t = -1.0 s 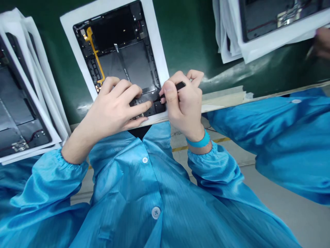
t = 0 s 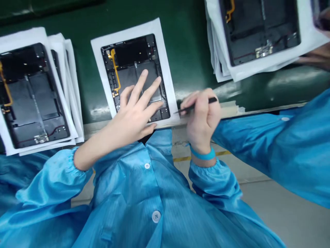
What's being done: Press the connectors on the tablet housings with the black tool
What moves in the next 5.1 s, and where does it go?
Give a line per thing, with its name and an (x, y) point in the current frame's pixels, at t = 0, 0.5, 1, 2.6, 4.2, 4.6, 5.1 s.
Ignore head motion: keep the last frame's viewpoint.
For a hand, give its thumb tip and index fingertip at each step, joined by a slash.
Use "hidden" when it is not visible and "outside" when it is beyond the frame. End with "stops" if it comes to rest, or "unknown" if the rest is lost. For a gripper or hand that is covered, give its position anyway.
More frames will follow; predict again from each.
black tweezer-like tool: (195, 106) (146, 155) (146, 155) (218, 149) hidden (144, 165) (159, 137)
black tablet housing on white sheet: (135, 81) (137, 88) (115, 107) outside stops
black tablet housing on white sheet: hidden hidden hidden outside (185, 66) (136, 87) (132, 87)
left hand: (153, 120)/(162, 104) (108, 54)/(110, 40) (86, 61)/(94, 66) outside outside (101, 50)/(109, 42) (118, 54)/(121, 55)
right hand: (210, 95)/(188, 113) (148, 140)/(136, 150) (145, 143)/(134, 137) (263, 128)/(218, 142) unknown

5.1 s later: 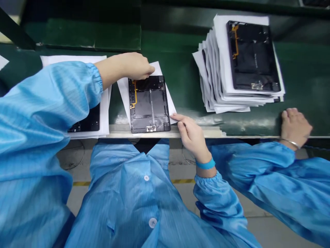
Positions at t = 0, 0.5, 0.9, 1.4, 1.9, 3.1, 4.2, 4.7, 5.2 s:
black tweezer-like tool: (170, 140) (179, 125) (193, 132) (169, 121) (167, 121) (172, 115) (167, 113) (176, 111) (173, 115)
black tablet housing on white sheet: (149, 103) (146, 99) (147, 101) (148, 97) stops
left hand: (143, 79)/(145, 81) (138, 74)/(136, 74) (148, 75)/(147, 72) (146, 131)/(152, 127) (148, 131)/(155, 127) stops
right hand: (177, 122)/(168, 119) (177, 127)/(169, 118) (189, 124)/(180, 135) (167, 116)/(163, 124) (166, 117)/(162, 123) (167, 111)/(164, 119) (161, 108)/(161, 118) (173, 106)/(169, 116) (168, 111)/(167, 118)

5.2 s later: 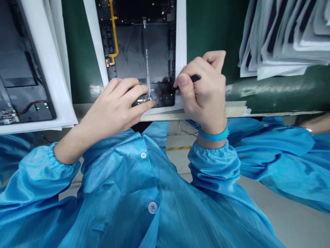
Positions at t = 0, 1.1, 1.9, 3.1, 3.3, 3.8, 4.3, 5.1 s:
black tweezer-like tool: (186, 83) (179, 87) (179, 88) (176, 91) (179, 88) (178, 88) (177, 89) (182, 87)
left hand: (144, 109)/(152, 104) (144, 106)/(151, 102) (144, 106)/(151, 103) (144, 106)/(152, 104) (145, 104)/(151, 101) (145, 96)/(146, 95) (147, 108)/(152, 101) (148, 111)/(157, 103)
right hand: (179, 76)/(173, 90) (176, 81)/(162, 94) (174, 82)/(163, 95) (168, 88)/(160, 97) (176, 81)/(163, 94) (178, 79)/(164, 95) (178, 76)/(164, 91) (183, 76)/(166, 93)

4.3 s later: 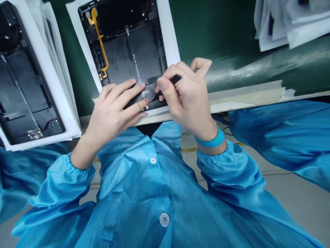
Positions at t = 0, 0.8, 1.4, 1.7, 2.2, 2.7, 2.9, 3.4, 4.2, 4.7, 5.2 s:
black tweezer-like tool: (165, 89) (169, 86) (171, 84) (172, 83) (174, 82) (174, 82) (174, 82) (174, 83) (174, 83) (173, 84) (170, 85)
left hand: (143, 111)/(149, 104) (140, 115)/(150, 106) (161, 94)/(139, 96) (154, 97)/(139, 95) (152, 97)/(136, 94) (154, 96)/(135, 95) (150, 97)/(137, 96) (147, 95)/(139, 97) (141, 95)/(141, 98) (144, 97)/(142, 101) (139, 118)/(146, 102)
right hand: (158, 77)/(156, 93) (162, 76)/(157, 94) (166, 73)/(163, 95) (167, 73)/(163, 94) (169, 71)/(162, 93) (167, 70)/(157, 90) (169, 70)/(158, 92) (168, 69)/(161, 92) (167, 70)/(161, 92) (166, 72)/(162, 94) (163, 71)/(159, 93)

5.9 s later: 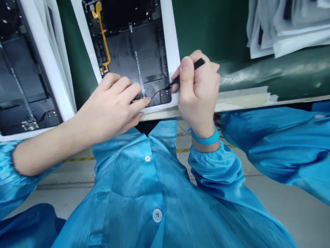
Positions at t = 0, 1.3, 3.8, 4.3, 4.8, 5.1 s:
left hand: (139, 108)/(149, 103) (159, 79)/(146, 86) (160, 84)/(148, 88) (155, 86)/(150, 84) (156, 84)/(146, 90) (155, 94)/(158, 93)

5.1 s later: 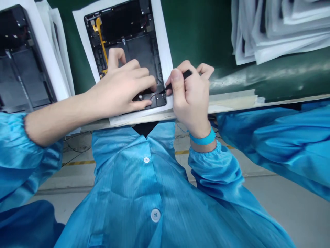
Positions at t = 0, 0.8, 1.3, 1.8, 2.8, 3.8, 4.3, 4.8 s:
black tweezer-like tool: (175, 82) (181, 108) (185, 127) (142, 143) (74, 185) (78, 113) (67, 108) (81, 120)
black tablet housing on white sheet: (126, 56) (126, 56) (130, 62) (136, 77) (14, 97) (26, 86) (43, 83) (65, 88)
left hand: (151, 98)/(154, 97) (150, 109)/(159, 100) (97, 29)/(98, 8) (95, 43)/(96, 41) outside outside outside outside

